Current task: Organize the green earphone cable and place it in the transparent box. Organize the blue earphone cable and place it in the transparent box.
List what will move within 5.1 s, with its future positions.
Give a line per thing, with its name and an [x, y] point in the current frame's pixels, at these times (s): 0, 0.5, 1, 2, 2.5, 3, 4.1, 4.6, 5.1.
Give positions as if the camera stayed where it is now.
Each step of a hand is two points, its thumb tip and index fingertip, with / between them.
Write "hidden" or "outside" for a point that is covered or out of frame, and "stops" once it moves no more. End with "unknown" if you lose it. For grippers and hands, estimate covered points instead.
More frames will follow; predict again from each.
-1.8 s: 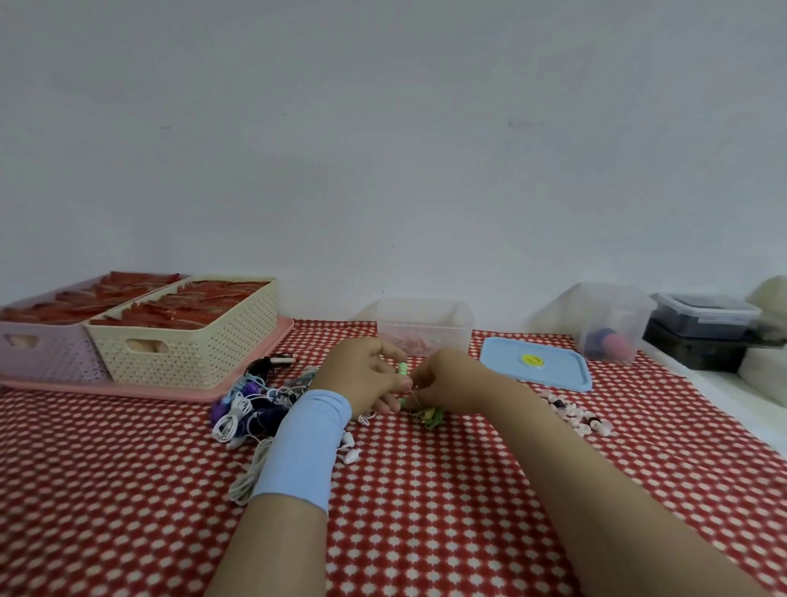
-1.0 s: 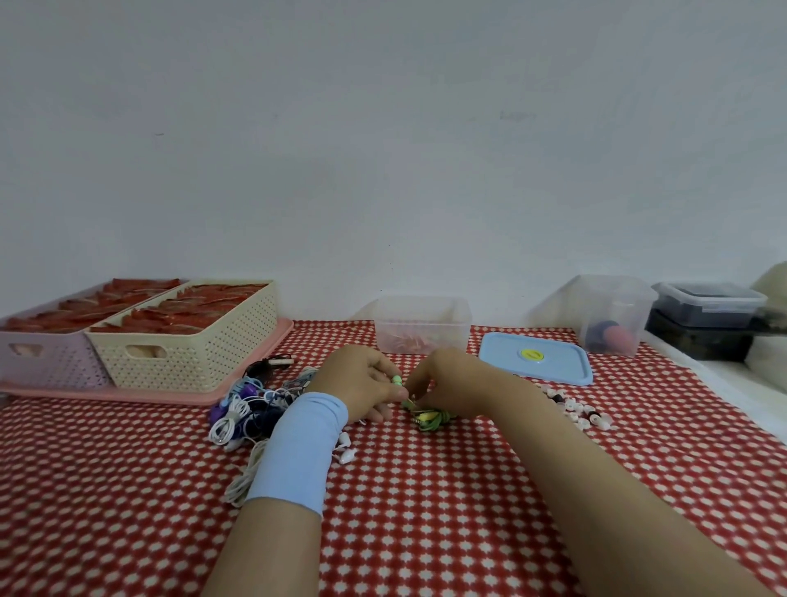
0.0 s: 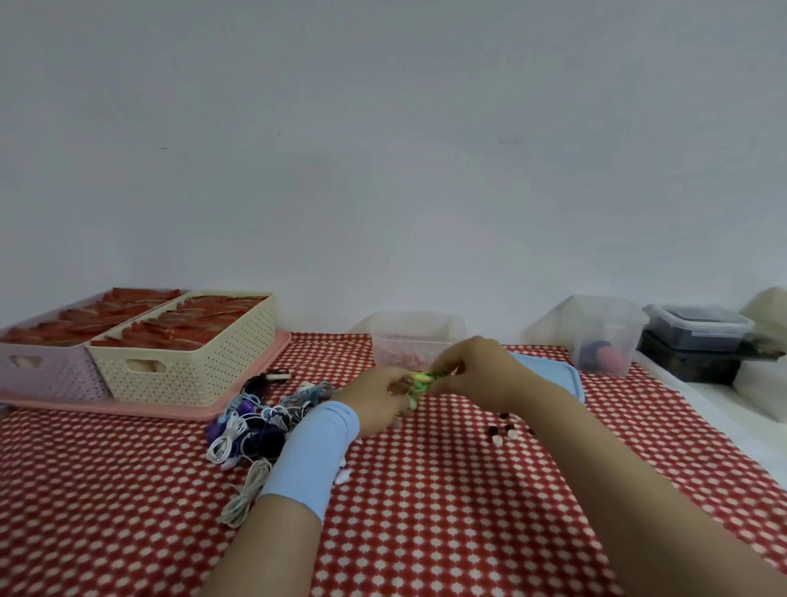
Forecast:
green earphone cable: [421, 384] [426, 317] [428, 324] [431, 339] stops
blue earphone cable: [309, 394] hidden hidden [284, 341] [289, 319] [443, 353] [450, 405] [462, 419] [481, 433]
left hand: [410, 397]/[424, 395] [402, 318]/[412, 311] [383, 326]/[390, 324] [283, 342]/[287, 336] [284, 313]/[290, 337] [429, 352]/[433, 368] [443, 382]/[459, 395] [459, 389]/[468, 383] [463, 388]/[478, 388]
right hand: [428, 388]/[426, 380] [430, 315]/[430, 312] [407, 315]/[395, 317] [304, 336]/[304, 343] [300, 340]/[295, 337] [452, 366]/[451, 374] [491, 443]/[485, 436] [483, 387]/[472, 392] [478, 382]/[466, 383]

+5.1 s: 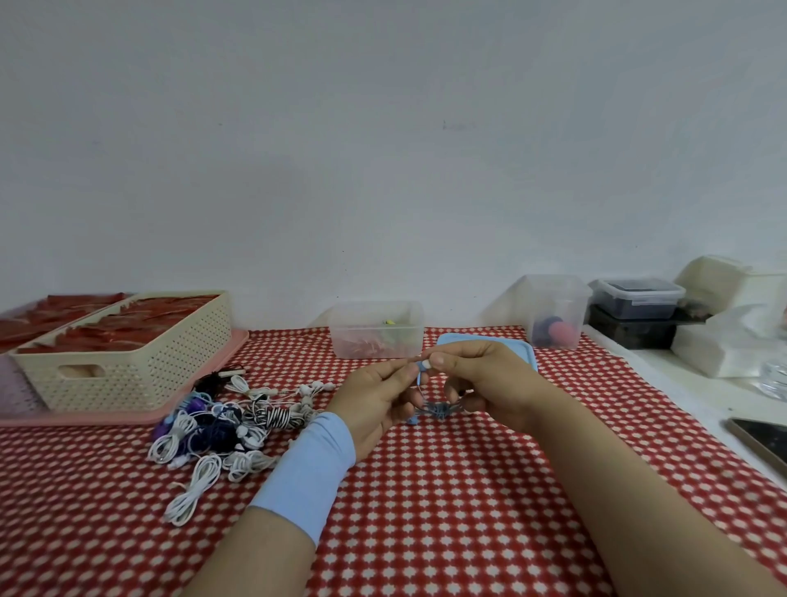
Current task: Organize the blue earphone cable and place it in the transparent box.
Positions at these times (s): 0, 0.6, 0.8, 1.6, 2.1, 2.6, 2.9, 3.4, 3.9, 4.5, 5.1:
blue earphone cable: [432, 406] [435, 413] [423, 424] [420, 419] [423, 425] [422, 426] [422, 425] [421, 429] [427, 433] [425, 430] [412, 429]
right hand: [429, 359]/[417, 361] [426, 361]/[417, 358] [431, 358]/[420, 361] [430, 364]/[419, 367] [430, 365]/[418, 371] [428, 368]/[419, 369] [433, 363]/[423, 363] [432, 374]/[422, 380] [434, 372]/[425, 379] [431, 371]/[422, 372] [425, 371]/[420, 367]

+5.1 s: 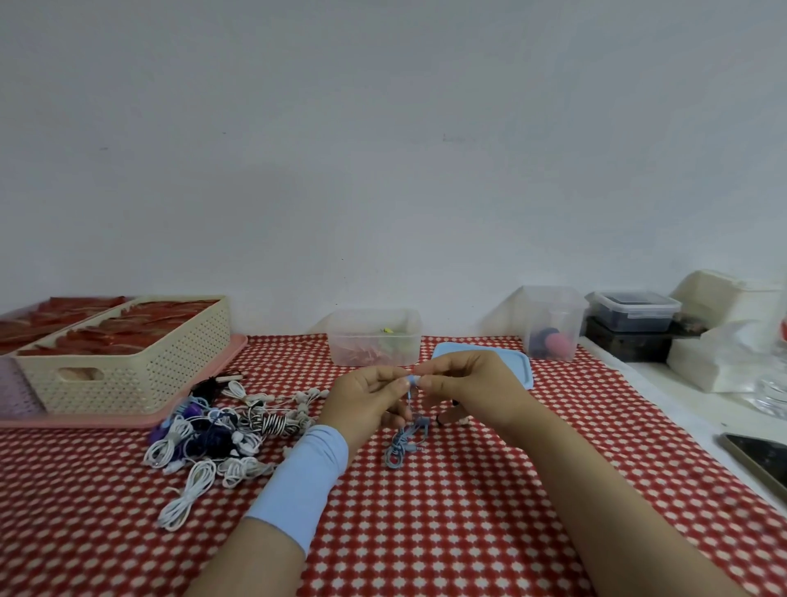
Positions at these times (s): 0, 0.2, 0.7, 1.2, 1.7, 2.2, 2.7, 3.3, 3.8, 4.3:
blue earphone cable: [405, 438] [403, 437] [404, 433] [420, 442] [419, 447] [417, 436] [413, 436] [415, 439] stops
left hand: [409, 384]/[415, 378] [409, 382]/[415, 377] [406, 379]/[415, 374] [413, 384]/[427, 378] [414, 395]/[425, 392] [409, 382]/[417, 380] [407, 389]/[414, 381] [412, 388]/[422, 381] [412, 390]/[424, 389] [414, 393]/[421, 389]
right hand: [419, 380]/[414, 376] [419, 380]/[416, 373] [423, 370]/[411, 374] [423, 379]/[411, 381] [425, 390]/[418, 395] [417, 372]/[416, 375] [420, 378]/[418, 378] [425, 379]/[415, 385] [421, 382]/[414, 387] [423, 391]/[418, 394]

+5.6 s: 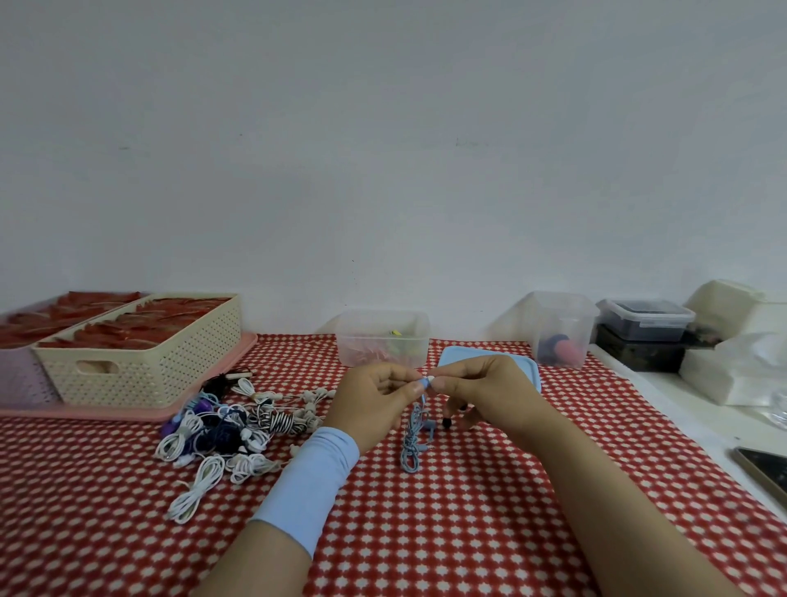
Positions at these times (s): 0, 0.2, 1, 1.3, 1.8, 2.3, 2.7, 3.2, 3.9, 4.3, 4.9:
blue earphone cable: [416, 433] [419, 433] [420, 429] [423, 426] [424, 427] [427, 434] [423, 426] [424, 427] [434, 425] [434, 424] [426, 423]
left hand: [418, 382]/[422, 379] [417, 381]/[422, 379] [421, 372]/[428, 363] [417, 372]/[433, 359] [416, 378]/[428, 367] [416, 382]/[423, 377] [418, 372]/[428, 368] [413, 374]/[420, 367] [418, 380]/[427, 377] [417, 378]/[426, 379] [422, 368]/[429, 364]
right hand: [433, 382]/[426, 380] [432, 381]/[428, 378] [429, 373]/[428, 390] [428, 369]/[420, 379] [430, 374]/[425, 372] [429, 381]/[426, 377] [428, 370]/[426, 384] [428, 366]/[420, 367] [429, 369]/[424, 371] stops

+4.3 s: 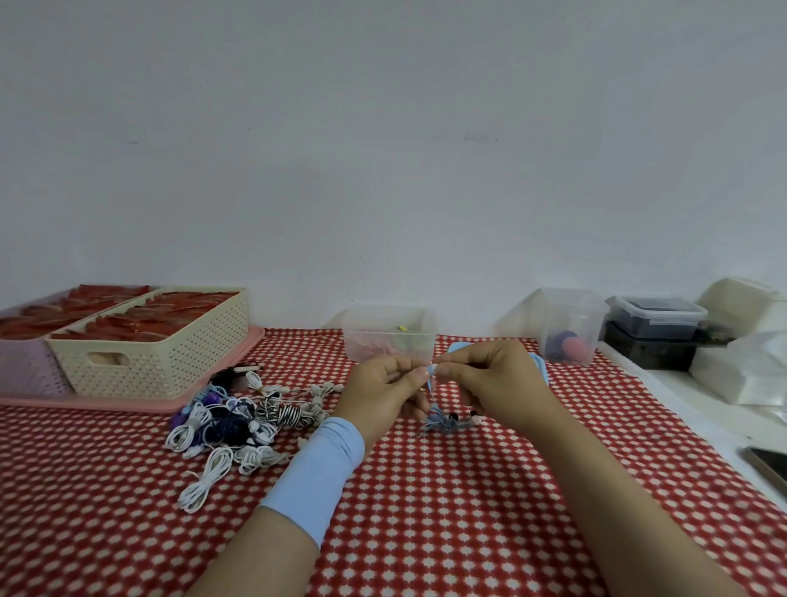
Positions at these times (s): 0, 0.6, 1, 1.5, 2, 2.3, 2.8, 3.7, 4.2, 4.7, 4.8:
blue earphone cable: [441, 418] [433, 418] [432, 424] [433, 433] [433, 439] [432, 443] [448, 432] [445, 420] [435, 426] [431, 424] [428, 424]
left hand: [425, 373]/[434, 374] [430, 363]/[437, 359] [422, 365]/[438, 354] [431, 371]/[442, 357] [432, 381]/[441, 377] [430, 384]/[440, 378] [437, 372]/[437, 366] [428, 372]/[436, 364] [426, 379]/[430, 372] [417, 388]/[419, 357] [412, 396]/[418, 371]
right hand: [440, 365]/[434, 363] [441, 367]/[438, 378] [439, 358]/[428, 368] [444, 366]/[435, 379] [438, 380]/[435, 392] [436, 382]/[433, 397] [438, 367]/[428, 378] [436, 374]/[432, 363] [435, 374]/[432, 366] [473, 405]/[465, 405] [471, 419]/[469, 413]

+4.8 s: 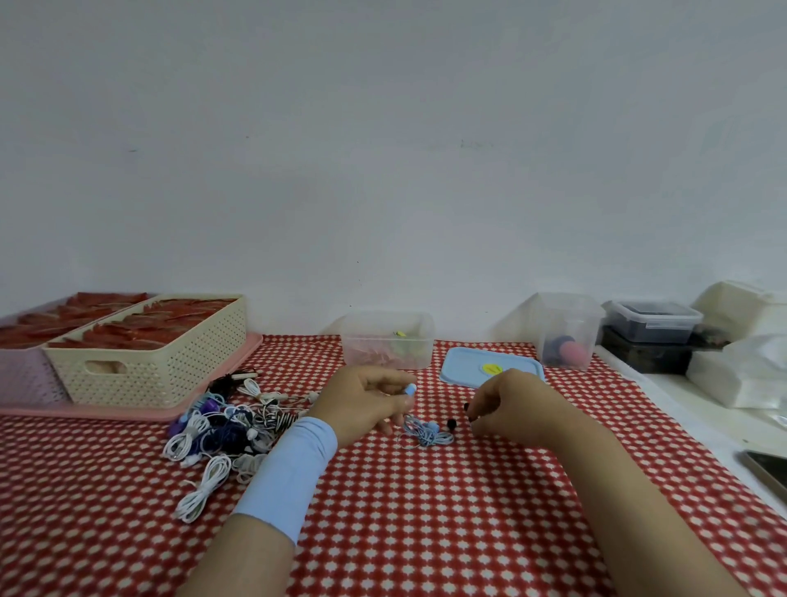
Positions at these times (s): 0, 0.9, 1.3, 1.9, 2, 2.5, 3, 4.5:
left hand: [410, 402]/[416, 378] [428, 391]/[433, 391] [442, 413]/[437, 413] [423, 385]/[430, 373] [419, 379]/[429, 373] [419, 381]/[428, 365] [422, 380]/[437, 375] [427, 385]/[431, 374]
right hand: [469, 425]/[468, 419] [450, 389]/[444, 392] [448, 392]/[444, 393] [439, 377]/[436, 383] [437, 378]/[432, 383] [436, 368]/[426, 370] [436, 373]/[420, 374] [437, 384]/[425, 381]

